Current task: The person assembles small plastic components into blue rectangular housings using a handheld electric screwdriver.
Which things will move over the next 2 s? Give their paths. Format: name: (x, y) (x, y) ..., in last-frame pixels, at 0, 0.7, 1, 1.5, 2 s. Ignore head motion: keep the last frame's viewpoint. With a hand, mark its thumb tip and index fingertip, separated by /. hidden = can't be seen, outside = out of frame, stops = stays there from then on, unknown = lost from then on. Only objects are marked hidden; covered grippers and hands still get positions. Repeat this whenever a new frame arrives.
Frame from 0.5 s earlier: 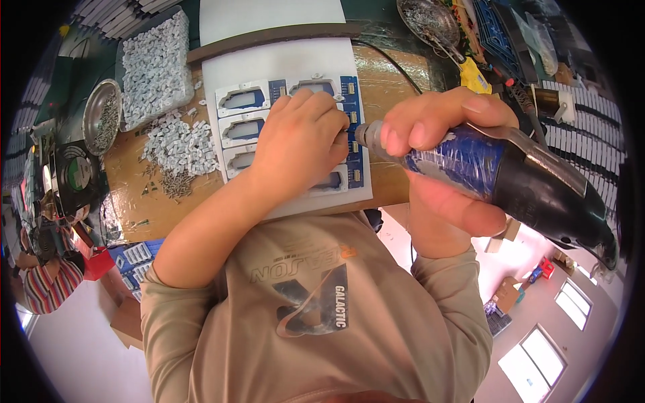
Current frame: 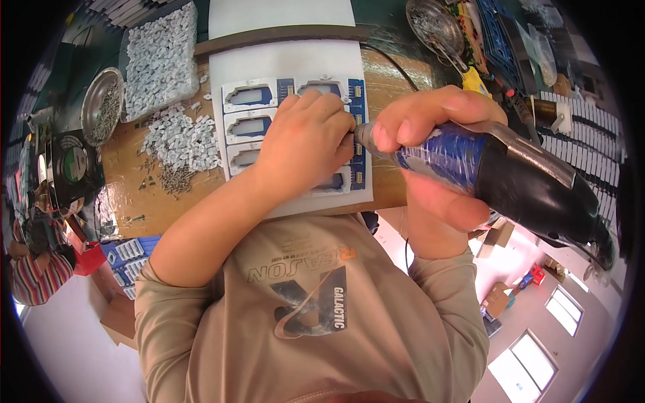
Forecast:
blue and black electric screwdriver: (482, 167) (461, 164) (462, 152) (488, 169) (469, 158)
left hand: (345, 137)/(346, 130) (345, 137)/(347, 129) (347, 138)/(346, 128) (243, 152)/(242, 143) (216, 172)/(219, 162)
right hand: (473, 259)/(452, 87) (443, 255)/(419, 105) (450, 249)/(414, 100) (497, 244)/(502, 113) (478, 215)/(456, 107)

